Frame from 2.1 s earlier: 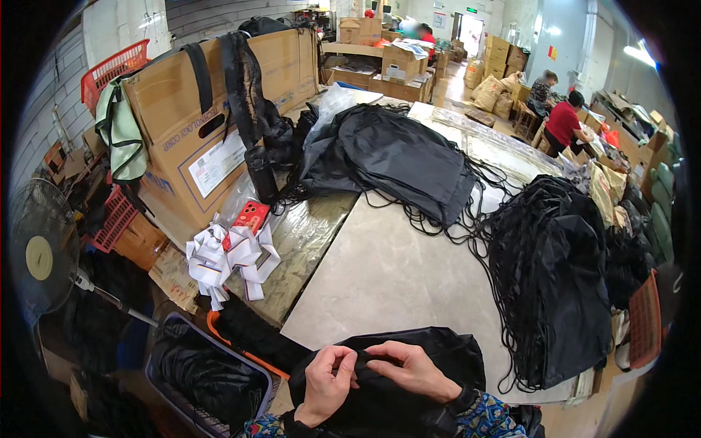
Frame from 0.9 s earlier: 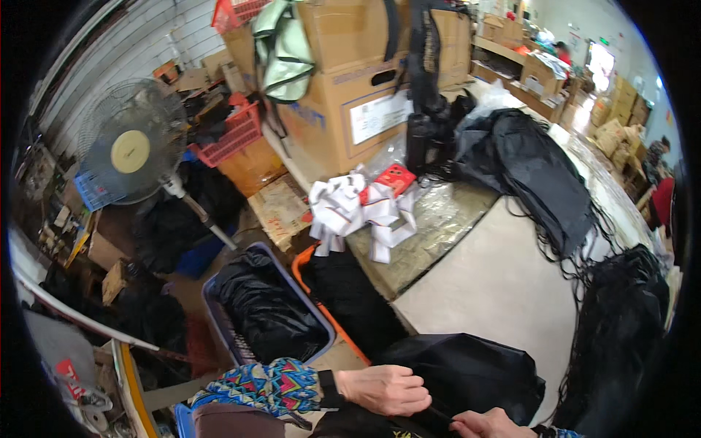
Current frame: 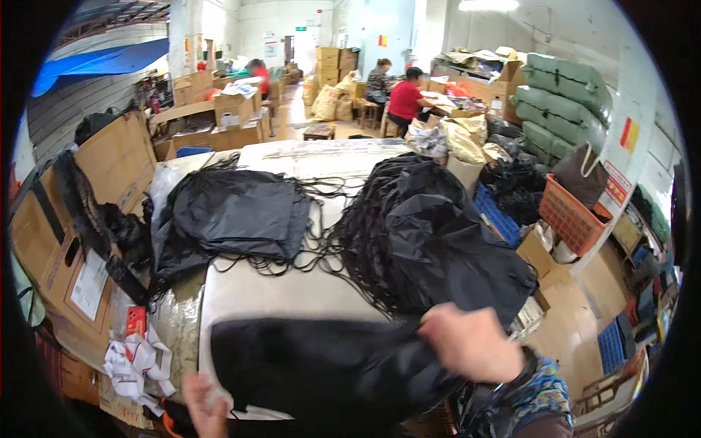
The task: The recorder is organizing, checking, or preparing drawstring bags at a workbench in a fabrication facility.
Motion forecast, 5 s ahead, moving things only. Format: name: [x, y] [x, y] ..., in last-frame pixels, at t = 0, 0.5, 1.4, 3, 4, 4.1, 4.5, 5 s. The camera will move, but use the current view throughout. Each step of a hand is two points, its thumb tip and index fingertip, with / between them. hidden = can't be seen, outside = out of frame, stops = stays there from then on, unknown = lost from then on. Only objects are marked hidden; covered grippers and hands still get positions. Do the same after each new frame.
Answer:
black drawstring bag: [329, 367] [495, 264] hidden hidden hidden hidden hidden hidden
stack of black drawstring bags: [433, 241] [433, 241] [427, 212] [446, 223] [433, 221] [432, 221] [449, 217] [437, 218]
left hand: [218, 396]/[194, 373] [425, 334]/[415, 317] [400, 247]/[396, 239] [416, 221]/[398, 215] [365, 220]/[352, 218] [375, 218]/[364, 214] [418, 202]/[420, 188] [405, 212]/[405, 211]
right hand: [428, 336]/[422, 324] [429, 290]/[431, 264] [424, 241]/[419, 238] [449, 244]/[450, 240] [426, 242]/[435, 236] [428, 241]/[434, 235] [459, 244]/[451, 238] [441, 240]/[438, 237]

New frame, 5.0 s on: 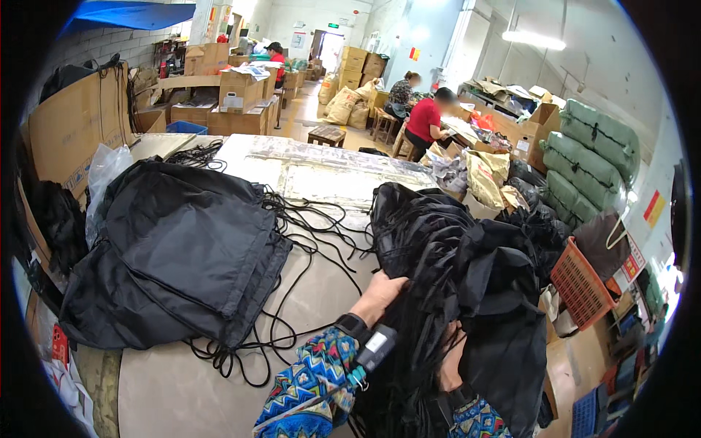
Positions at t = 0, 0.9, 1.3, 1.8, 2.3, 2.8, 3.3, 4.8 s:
stack of black drawstring bags: [455, 301] [272, 423] outside [303, 411] [329, 390] [360, 400] hidden hidden
left hand: [409, 279]/[407, 275] outside outside outside [209, 367]/[217, 357] unknown
right hand: [450, 325]/[445, 317] outside outside outside/[333, 427] [358, 427]/[350, 427] outside unknown

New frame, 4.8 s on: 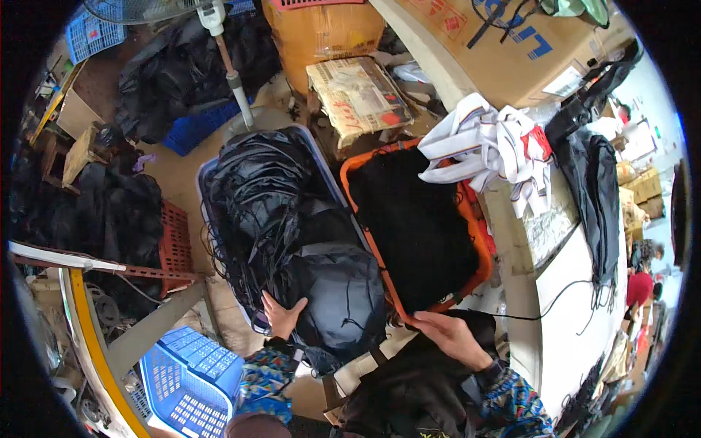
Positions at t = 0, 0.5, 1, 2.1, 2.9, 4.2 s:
left hand: [299, 298]/[259, 291] [294, 293]/[281, 293] [313, 298]/[302, 288] [295, 275]/[288, 254] [302, 240]/[304, 222] [596, 245]/[604, 243]
right hand: [422, 329]/[417, 316] [453, 362]/[451, 349] [446, 369]/[445, 357] [448, 378]/[449, 364] [523, 377]/[535, 352] [583, 345]/[587, 338]

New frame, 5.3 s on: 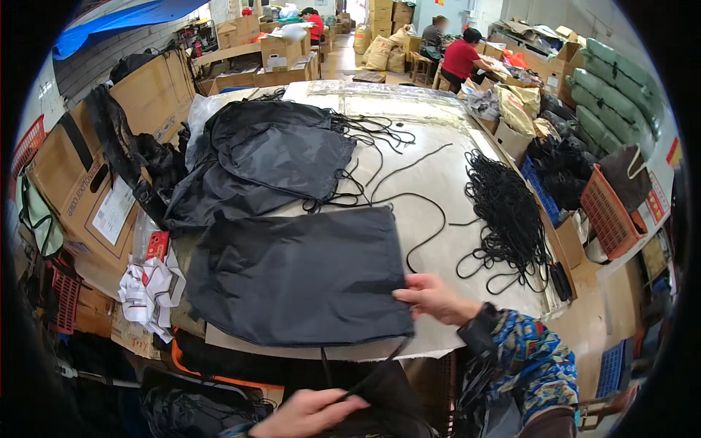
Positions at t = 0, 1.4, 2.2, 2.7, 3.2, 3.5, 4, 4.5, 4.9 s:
black drawstring bag: [301, 276] [338, 290] [349, 291] [350, 296] [350, 298] [356, 293] [355, 297] [360, 298] [367, 294]
left hand: [354, 407]/[361, 407] [277, 353]/[282, 356] [302, 371]/[308, 372] [301, 367]/[307, 383] [299, 369]/[307, 387] [315, 377]/[312, 367] [311, 379]/[312, 366] [321, 383]/[320, 370] [316, 373]/[319, 368]
right hand: [395, 294]/[391, 293] [323, 329]/[320, 323] [302, 333]/[299, 330] [331, 382]/[330, 376] [320, 384]/[319, 378] [326, 372]/[326, 369] [328, 377]/[323, 372] [334, 372]/[328, 372] [334, 370]/[330, 367]

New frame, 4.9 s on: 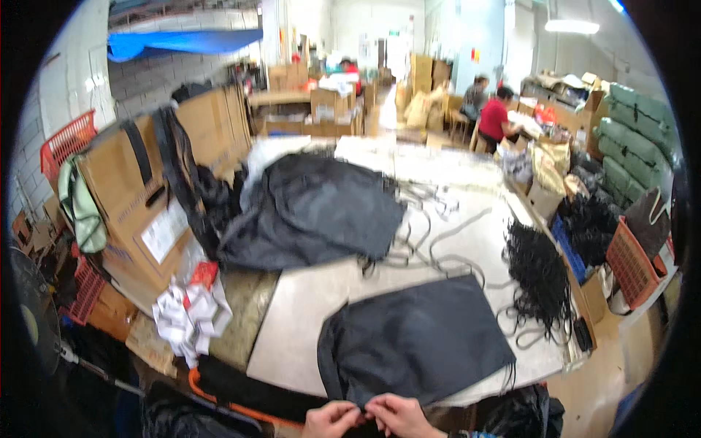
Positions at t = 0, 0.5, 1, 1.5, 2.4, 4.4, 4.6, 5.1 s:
black drawstring bag: [414, 342] [416, 339] [416, 338] [406, 301] [413, 319] [406, 349] stops
left hand: [354, 410]/[356, 407] [354, 410]/[358, 407] [344, 400]/[350, 404] [311, 397]/[316, 391] [393, 391]/[397, 397] [325, 399]/[331, 394] [322, 403]/[327, 398] [318, 410]/[313, 395]
right hand: [371, 408]/[367, 406] [369, 403]/[362, 400] [366, 409]/[364, 397] [413, 335]/[411, 318] [487, 403]/[486, 407] [340, 402]/[331, 393] [340, 409]/[334, 402] [339, 405]/[334, 398]

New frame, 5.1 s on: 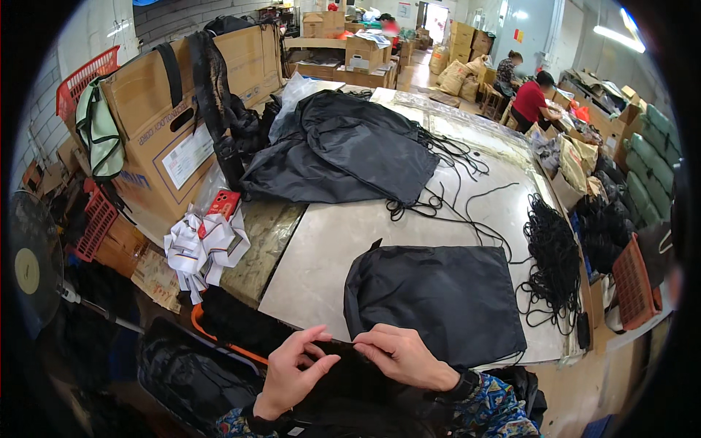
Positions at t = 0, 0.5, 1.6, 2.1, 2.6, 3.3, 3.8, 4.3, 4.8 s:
left hand: [335, 354]/[332, 338] [347, 353]/[347, 346] [350, 351]/[355, 345] [354, 348]/[359, 352] [356, 354]/[360, 355] [351, 354]/[358, 349] [355, 356]/[359, 349] [365, 358]/[363, 347] [344, 348]/[347, 350]
right hand: [358, 350]/[355, 342] [360, 354]/[356, 346] [367, 341]/[363, 344] [373, 355]/[367, 349] [373, 358]/[366, 350] [367, 359]/[365, 349] [370, 359]/[365, 353] [371, 352]/[367, 344] [373, 359]/[368, 350]

